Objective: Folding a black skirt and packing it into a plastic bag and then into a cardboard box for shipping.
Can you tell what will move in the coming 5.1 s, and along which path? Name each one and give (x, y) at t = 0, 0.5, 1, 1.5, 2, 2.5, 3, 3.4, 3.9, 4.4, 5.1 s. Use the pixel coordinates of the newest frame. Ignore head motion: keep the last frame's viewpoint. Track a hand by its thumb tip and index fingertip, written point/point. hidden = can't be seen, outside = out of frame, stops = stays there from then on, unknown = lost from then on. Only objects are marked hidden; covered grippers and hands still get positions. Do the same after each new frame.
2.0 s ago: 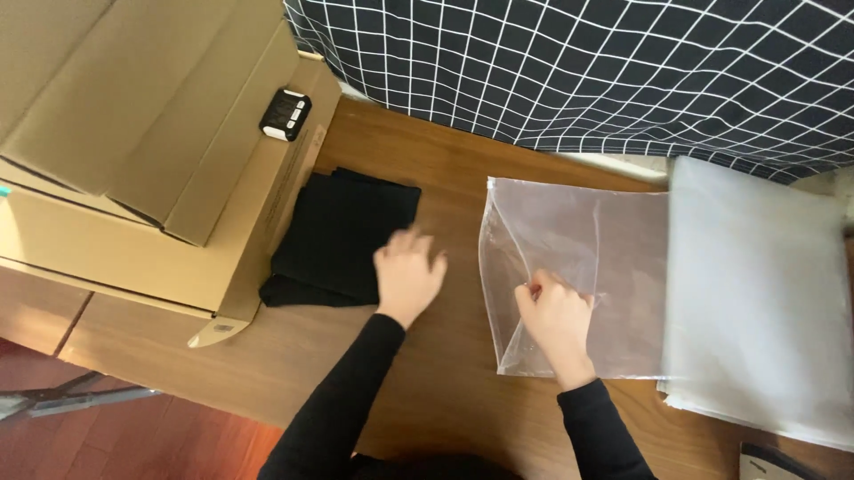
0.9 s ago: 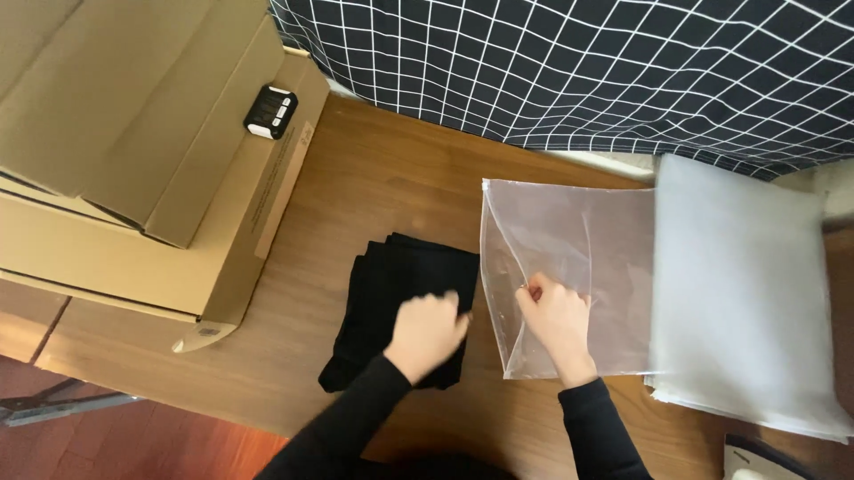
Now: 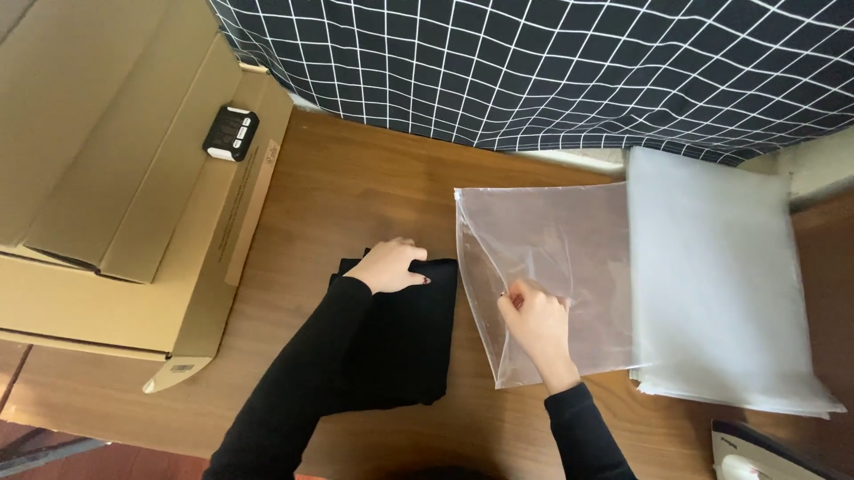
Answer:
folded black skirt: (395, 333) (425, 317) (429, 299) (423, 297) (431, 283) (447, 279) (451, 281) (454, 281) (451, 283) (441, 315) (511, 412)
clear plastic zip bag: (551, 283) (554, 280) (552, 282) (547, 284) (549, 281) (550, 283) (548, 283) (550, 283) (549, 281) (539, 252) (530, 274)
left hand: (421, 279)/(428, 264) (460, 269)/(467, 255) (465, 275)/(466, 250) (437, 367)/(452, 331) (459, 327)/(468, 309) (487, 322)/(490, 307) (452, 227)/(450, 232) (466, 195)/(454, 187) (458, 200)/(452, 202) (416, 238)/(410, 232) (437, 380)/(439, 376)
right hand: (505, 302)/(510, 308) (499, 302)/(502, 307) (486, 314)/(494, 317) (482, 347)/(496, 354) (492, 345)/(500, 351) (484, 341)/(493, 355) (527, 365)/(520, 403) (505, 356)/(496, 355) (493, 344)/(482, 349) (512, 351)/(518, 344) (597, 369)/(608, 370)

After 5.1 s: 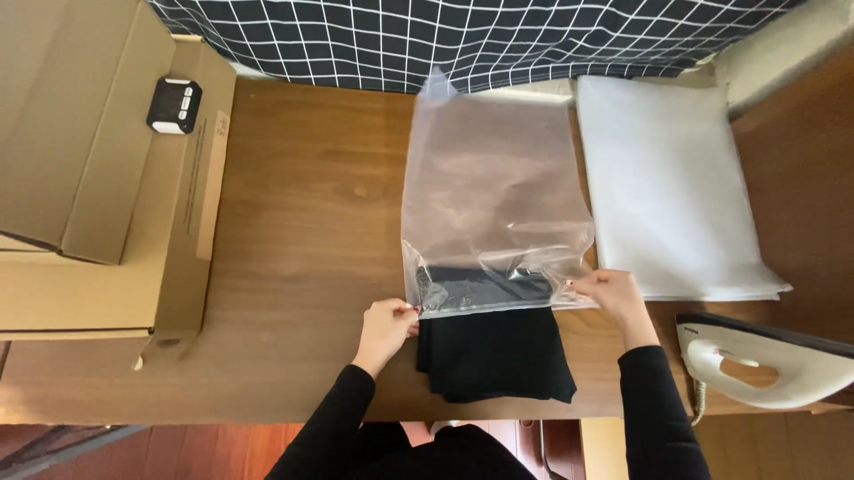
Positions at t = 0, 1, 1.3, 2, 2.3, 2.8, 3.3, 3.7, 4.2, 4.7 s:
folded black skirt: (491, 333) (498, 347) (496, 319) (480, 275) (475, 250) (465, 252) (468, 243) (468, 247) (459, 203) (468, 213)
clear plastic zip bag: (494, 207) (480, 216) (473, 210) (458, 209) (456, 206) (455, 205) (452, 205) (451, 205) (459, 206) (473, 211)
left hand: (419, 317)/(421, 315) (415, 330)/(418, 344) (413, 337)/(417, 337) (407, 338)/(413, 341) (404, 335)/(409, 336) (392, 322)/(391, 320) (494, 333)/(510, 306) (496, 307)/(508, 274) (496, 267)/(500, 213) (423, 353)/(431, 348)
right hand: (567, 285)/(577, 286) (474, 408)/(471, 349) (478, 375)/(466, 329) (473, 313)/(455, 272) (454, 290)/(445, 247) (549, 312)/(562, 305) (550, 300)/(577, 301) (555, 303)/(553, 305) (557, 317)/(554, 318) (576, 312)/(579, 350)

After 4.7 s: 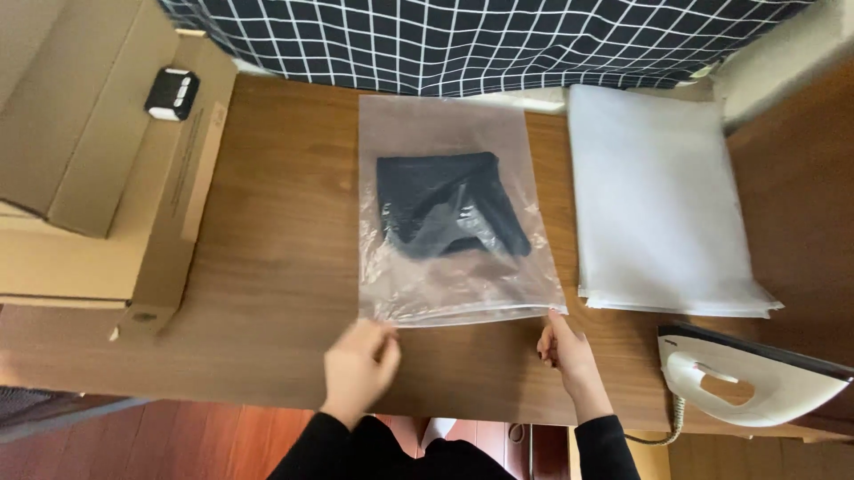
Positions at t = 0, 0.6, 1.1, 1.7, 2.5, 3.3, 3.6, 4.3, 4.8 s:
folded black skirt: (446, 205) (446, 205) (441, 195) (432, 147) stops
clear plastic zip bag: (452, 207) (453, 209) (449, 212) (441, 208) (441, 213) (446, 215) (446, 217) (447, 217) (438, 216)
left hand: (387, 340)/(395, 335) (379, 310)/(384, 320) (384, 319)/(388, 333) (377, 316)/(360, 343) (362, 336)/(365, 357) (371, 345)/(375, 354) (377, 349)/(379, 358) (382, 346)/(387, 356) (361, 337)/(364, 348)
right hand: (549, 312)/(548, 350) (452, 295)/(463, 254) (425, 244)/(452, 204) (416, 192)/(443, 155) (433, 288)/(459, 245) (438, 312)/(446, 281) (422, 355)/(420, 371) (387, 342)/(391, 361) (442, 325)/(443, 340)

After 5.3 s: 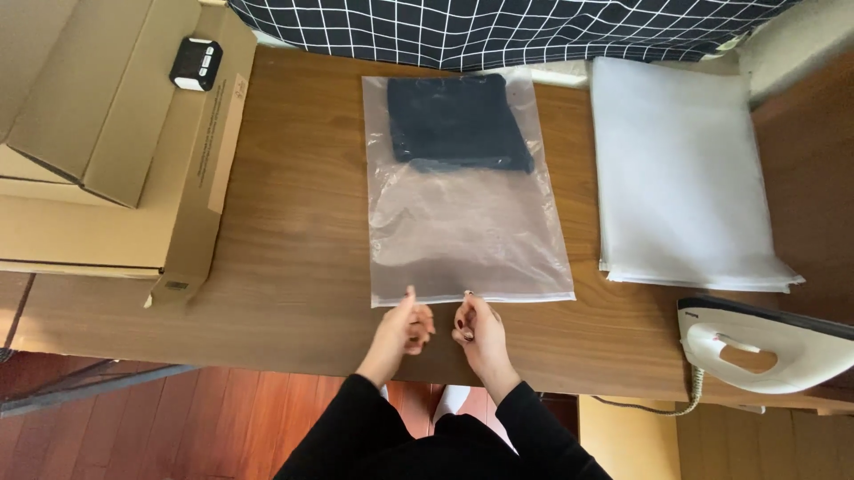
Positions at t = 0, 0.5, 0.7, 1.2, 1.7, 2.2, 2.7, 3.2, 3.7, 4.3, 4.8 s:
folded black skirt: (455, 123) (455, 123) (455, 123) (455, 123) (453, 128) (452, 128) (453, 128) (453, 139) (449, 148) (447, 191) (446, 197)
clear plastic zip bag: (460, 187) (459, 187) (457, 187) (446, 189) (451, 189) (464, 198) (466, 197) (463, 201) (452, 205) (454, 200) (460, 191)
left hand: (415, 289)/(433, 317) (445, 290)/(448, 313) (438, 287)/(439, 311) (421, 285)/(419, 314) (421, 293)/(417, 319) (358, 295)/(368, 255) (401, 231)/(406, 220) (391, 227)/(405, 223) (371, 222)/(384, 225) (369, 181)/(374, 192) (373, 183)/(375, 200)
right hand: (463, 293)/(468, 312) (459, 292)/(460, 315) (477, 291)/(478, 311) (538, 296)/(538, 311) (557, 292)/(556, 301) (590, 279)/(589, 295) (613, 258)/(612, 278) (566, 262)/(594, 218) (536, 234)/(530, 231) (567, 209)/(557, 212) (545, 203)/(540, 217)

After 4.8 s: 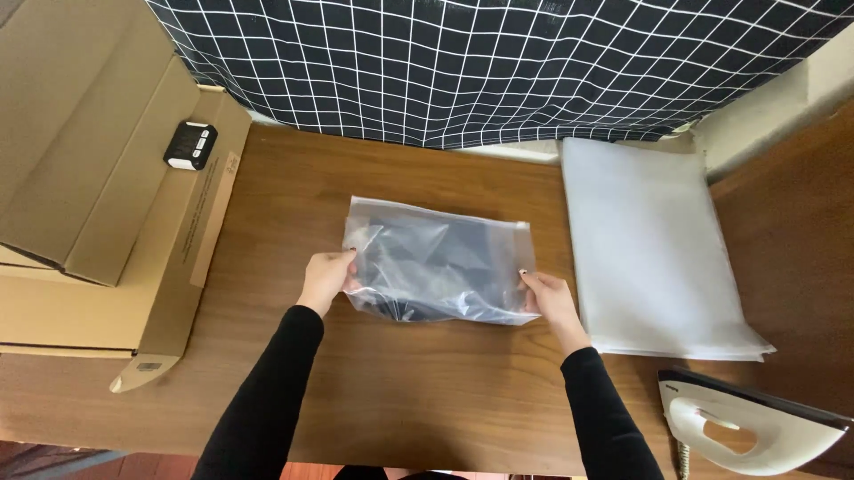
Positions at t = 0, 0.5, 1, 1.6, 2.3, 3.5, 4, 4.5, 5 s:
folded black skirt: (427, 268) (430, 272) (433, 275) (429, 285) stops
clear plastic zip bag: (440, 264) (440, 270) (441, 275) (437, 282) stops
left hand: (355, 257)/(357, 272) (363, 316)/(362, 307) (351, 319)/(355, 324) (341, 328)/(331, 325) (425, 278)/(422, 247) (422, 274)/(420, 245) (414, 268)/(404, 238) (414, 269)/(405, 239) (413, 266)/(398, 238)
right hand: (522, 276)/(518, 289) (528, 326)/(521, 318) (536, 307)/(527, 311) (523, 313)/(536, 303) (431, 269)/(441, 239) (425, 271)/(436, 240) (432, 268)/(448, 234) (430, 270)/(446, 234) (457, 278)/(463, 242)

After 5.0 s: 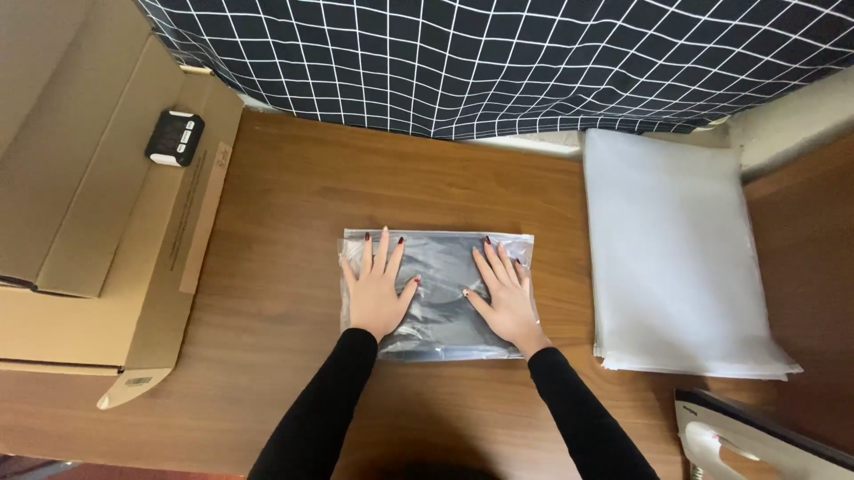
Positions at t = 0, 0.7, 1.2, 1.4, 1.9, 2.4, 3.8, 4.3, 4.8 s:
folded black skirt: (432, 296) (432, 296) (432, 296) (432, 296) (432, 296) (430, 298) (413, 354) stops
clear plastic zip bag: (439, 295) (439, 295) (439, 295) (439, 295) (439, 295) (441, 296) (414, 352) stops
left hand: (418, 277)/(402, 244) (393, 271)/(371, 240) (423, 313)/(405, 277) (423, 313)/(406, 278) (381, 342)/(365, 296) (349, 362)/(358, 334) (403, 339)/(401, 302) (405, 337)/(404, 299) (354, 320)/(342, 293)
right hand: (465, 292)/(474, 251) (490, 277)/(505, 246) (460, 306)/(480, 271) (461, 309)/(482, 270) (512, 334)/(524, 291) (533, 360)/(522, 333) (416, 323)/(428, 286) (413, 323)/(429, 286) (475, 345)/(493, 313)

